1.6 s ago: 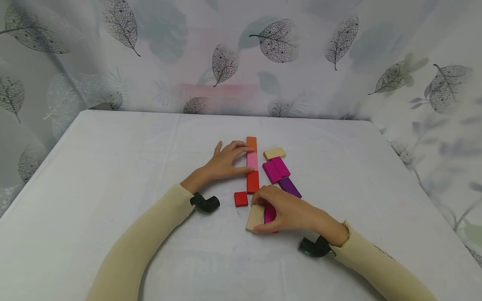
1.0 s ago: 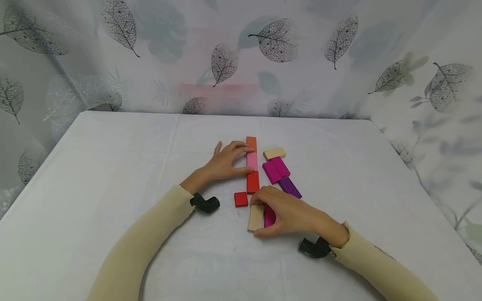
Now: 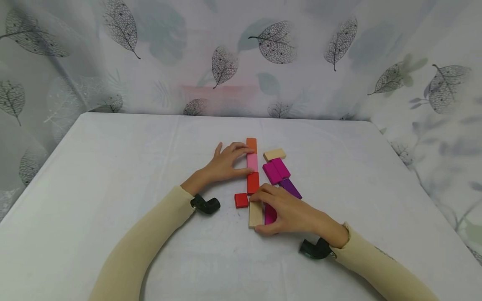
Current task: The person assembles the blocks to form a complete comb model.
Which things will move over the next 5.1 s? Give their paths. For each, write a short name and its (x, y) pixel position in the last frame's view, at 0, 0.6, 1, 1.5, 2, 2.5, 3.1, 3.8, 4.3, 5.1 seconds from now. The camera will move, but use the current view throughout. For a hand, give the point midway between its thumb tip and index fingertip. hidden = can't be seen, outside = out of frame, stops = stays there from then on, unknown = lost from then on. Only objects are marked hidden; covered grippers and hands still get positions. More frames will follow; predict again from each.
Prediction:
magenta rectangular block: (270, 217) (270, 217) (270, 217) (270, 217) (270, 217) (270, 217) (270, 217) (270, 217) (274, 227) (276, 228)
right hand: (255, 217) (254, 215) (253, 215) (254, 213) (254, 212) (254, 213) (262, 215) (265, 225) (268, 227) (273, 228)

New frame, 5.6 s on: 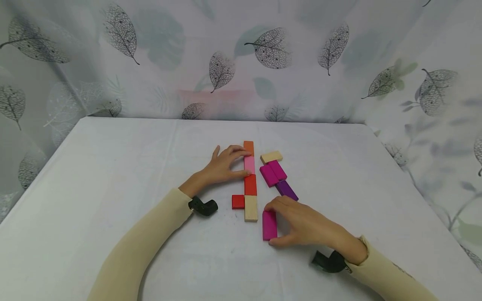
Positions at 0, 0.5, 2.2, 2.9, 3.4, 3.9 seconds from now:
magenta rectangular block: (270, 226) (267, 232) (256, 241) (252, 236) stops
right hand: (269, 228) (266, 235) (255, 244) (253, 241) stops

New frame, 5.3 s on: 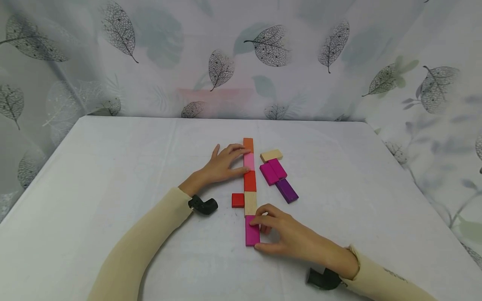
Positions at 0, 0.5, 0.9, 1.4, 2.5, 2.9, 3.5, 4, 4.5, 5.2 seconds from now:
right hand: (254, 238) (254, 237) (255, 231) (251, 225) (245, 208) (242, 205) (239, 205) (238, 205) (238, 205) (240, 209)

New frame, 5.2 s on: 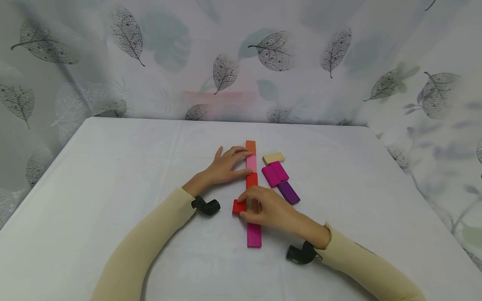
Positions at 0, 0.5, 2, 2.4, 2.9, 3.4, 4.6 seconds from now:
small red square block: (240, 207) (244, 213) (255, 233) (256, 237) (256, 241) (255, 246) (255, 260)
right hand: (243, 210) (247, 216) (257, 237) (258, 241) (258, 246) (258, 252) (257, 266)

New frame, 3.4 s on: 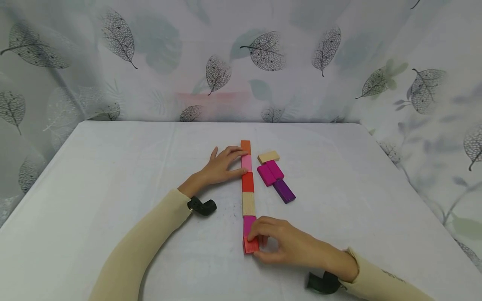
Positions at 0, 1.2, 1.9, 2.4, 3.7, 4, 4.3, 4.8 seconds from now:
small red square block: (251, 244) (251, 258) (252, 259) (251, 257) (251, 254) stops
right hand: (253, 250) (253, 264) (254, 265) (252, 262) (250, 258) (250, 258) (250, 256) (256, 245)

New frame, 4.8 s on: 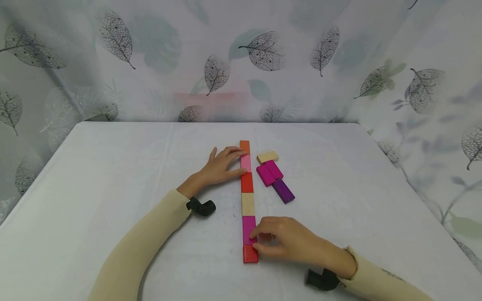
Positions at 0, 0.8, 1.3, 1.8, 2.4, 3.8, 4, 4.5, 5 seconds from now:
right hand: (256, 246) (264, 223) (272, 211) (278, 199) (282, 194) (286, 193) (286, 194) (284, 190) (281, 187)

